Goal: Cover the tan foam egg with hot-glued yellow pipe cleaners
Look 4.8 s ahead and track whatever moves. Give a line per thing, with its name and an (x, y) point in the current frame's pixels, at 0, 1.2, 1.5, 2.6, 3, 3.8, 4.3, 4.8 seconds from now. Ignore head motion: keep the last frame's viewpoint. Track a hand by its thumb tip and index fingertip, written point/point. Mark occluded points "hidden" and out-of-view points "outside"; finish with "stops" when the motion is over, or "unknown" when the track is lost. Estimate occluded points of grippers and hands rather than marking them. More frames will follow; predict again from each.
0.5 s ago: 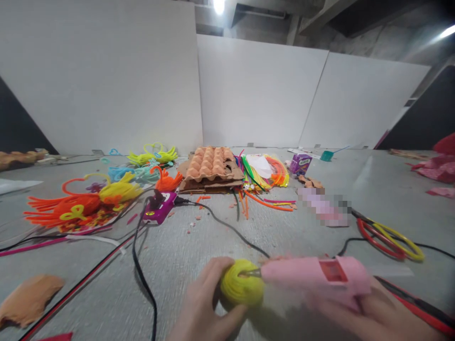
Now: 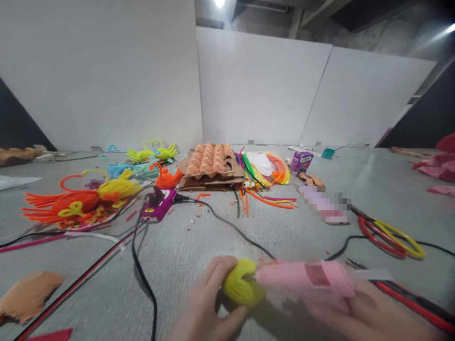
yellow pipe-cleaner-covered egg: (244, 283) (244, 283) (244, 283) (244, 283) (243, 282) (253, 294) (257, 305) (257, 305)
pink hot glue gun: (313, 281) (313, 279) (314, 277) (319, 275) (335, 235) (302, 233) (307, 234) (307, 234)
left hand: (238, 302)/(244, 271) (237, 301)/(245, 270) (237, 301)/(246, 270) (240, 301)/(245, 270) (237, 298)/(240, 267) (238, 311)/(251, 286) (246, 323)/(262, 296) (244, 324)/(261, 303)
right hand: (305, 299)/(286, 288) (306, 291)/(293, 293) (308, 299)/(295, 293) (311, 299)/(310, 309) (319, 242)/(324, 266) (308, 236)/(304, 233) (279, 309)/(269, 298) (289, 316)/(272, 304)

